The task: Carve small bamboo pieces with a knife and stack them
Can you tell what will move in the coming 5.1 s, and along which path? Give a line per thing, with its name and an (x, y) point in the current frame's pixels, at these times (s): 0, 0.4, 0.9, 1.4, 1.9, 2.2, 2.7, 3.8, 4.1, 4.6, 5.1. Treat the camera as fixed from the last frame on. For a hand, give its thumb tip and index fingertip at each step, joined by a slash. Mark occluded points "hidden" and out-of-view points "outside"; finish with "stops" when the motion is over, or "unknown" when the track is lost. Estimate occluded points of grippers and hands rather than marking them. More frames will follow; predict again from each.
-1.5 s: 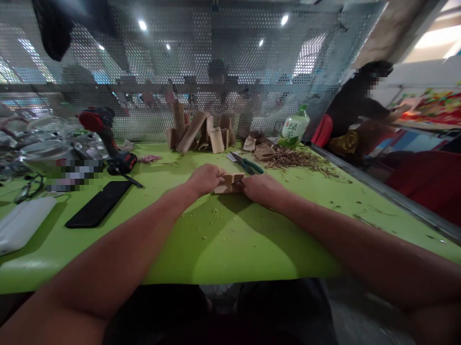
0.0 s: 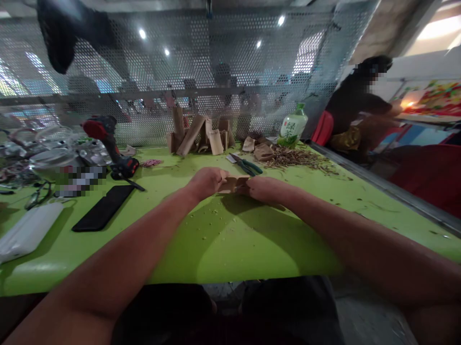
small split bamboo piece: (233, 185) (234, 185) (224, 177) (227, 182) (227, 182) (229, 183) (229, 183) (229, 182) (228, 182) (230, 183) (221, 172)
left hand: (223, 181)/(228, 179) (224, 179)/(227, 178) (215, 174)/(217, 171) (219, 181)/(223, 175) (219, 181)/(223, 179) (219, 180)/(222, 179) (220, 180)/(222, 178) (222, 180)/(224, 177) (222, 182)/(229, 178) (222, 181)/(229, 179) (215, 173)/(216, 168)

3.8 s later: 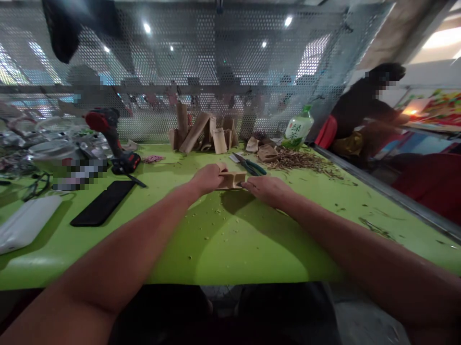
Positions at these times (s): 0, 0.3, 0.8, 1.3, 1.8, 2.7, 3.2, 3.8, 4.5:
small split bamboo piece: (231, 181) (231, 182) (233, 183) (223, 171) (230, 175) (233, 189) stops
orange utility knife: hidden hidden hidden (254, 193) (268, 188) (255, 181) (254, 183) stops
left hand: (224, 179)/(227, 176) (225, 181)/(231, 178) (224, 180)/(231, 179) (217, 172)/(219, 167) (224, 176)/(225, 171) (231, 184)/(231, 185) stops

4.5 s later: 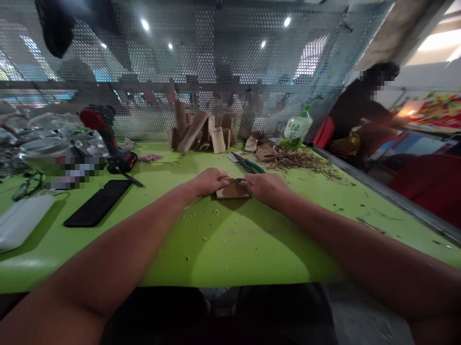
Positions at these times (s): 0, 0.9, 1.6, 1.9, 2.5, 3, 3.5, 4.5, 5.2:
small split bamboo piece: (232, 189) (231, 189) (232, 187) (232, 186) (233, 187) (236, 188) (199, 147) (232, 185) (191, 148)
orange utility knife: (252, 185) hidden hidden hidden hidden hidden (259, 182) hidden (259, 195)
left hand: (229, 184)/(228, 186) (229, 184)/(226, 187) (228, 183)/(227, 184) (228, 183)/(229, 182) (230, 184)/(230, 183) (233, 183)/(235, 182) (193, 148)/(194, 148) (228, 184)/(227, 182) (191, 151)/(193, 153)
right hand: (243, 182)/(249, 188) (243, 186)/(247, 190) (241, 188)/(247, 193) (242, 192)/(247, 198) (244, 194)/(247, 199) (246, 192)/(250, 198) (250, 183)/(252, 189) (243, 190)/(248, 194) (245, 196)/(251, 203)

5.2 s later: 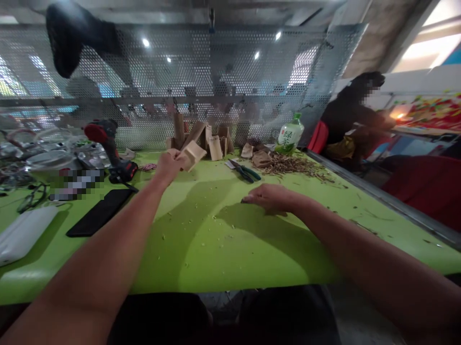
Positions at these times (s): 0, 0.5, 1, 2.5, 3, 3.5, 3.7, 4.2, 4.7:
small split bamboo piece: (190, 156) (231, 196) (232, 196) (225, 200) (225, 200) (225, 200) (230, 198) (221, 190) (224, 191)
orange utility knife: (257, 200) (255, 197) (290, 170) (272, 199) (272, 199) (272, 199) (263, 196) (248, 181) (244, 189)
left hand: (190, 160)/(192, 162) (228, 193)/(225, 193) (228, 194)/(225, 194) unknown
right hand: (242, 202)/(249, 209) (240, 204)/(242, 199) (267, 154)/(265, 147) unknown

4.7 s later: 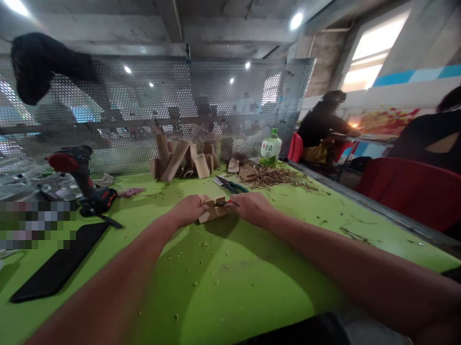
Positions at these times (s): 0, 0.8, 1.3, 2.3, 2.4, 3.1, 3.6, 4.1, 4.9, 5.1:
orange utility knife: (235, 204) (238, 210) (237, 206) (240, 204) (240, 203) (239, 203) (237, 208) (235, 213) (241, 204) (240, 203)
left hand: (208, 207)/(209, 209) (210, 208)/(213, 208) (211, 211)/(213, 212) (213, 212)/(217, 213) (213, 213)/(218, 213) (214, 213)/(219, 214) (213, 215)/(218, 210) (212, 214)/(217, 208) stops
right hand: (228, 204)/(234, 208) (227, 210)/(236, 212) (228, 207)/(237, 210) (229, 204)/(241, 206) (229, 204)/(241, 206) (228, 204)/(240, 207) (225, 209)/(240, 215) (228, 211)/(242, 218) (231, 205)/(242, 206) (230, 205)/(241, 205)

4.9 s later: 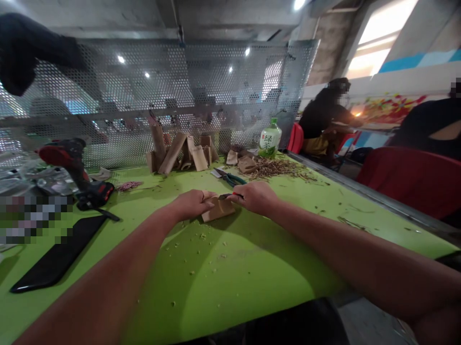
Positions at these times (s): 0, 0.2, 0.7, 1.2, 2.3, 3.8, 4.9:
small split bamboo piece: (218, 208) (218, 208) (217, 208) (217, 207) (218, 207) (208, 199) (209, 199)
left hand: (212, 206)/(216, 198) (213, 206)/(216, 199) (213, 205)/(215, 199) (213, 205)/(217, 201) (212, 207)/(216, 200) (217, 181)/(216, 181) (217, 181)/(218, 182)
right hand: (228, 197)/(240, 197) (228, 196)/(239, 197) (225, 202)/(237, 207) (226, 197)/(238, 198) (228, 200)/(231, 190) (223, 200)/(234, 201) (223, 199)/(232, 201)

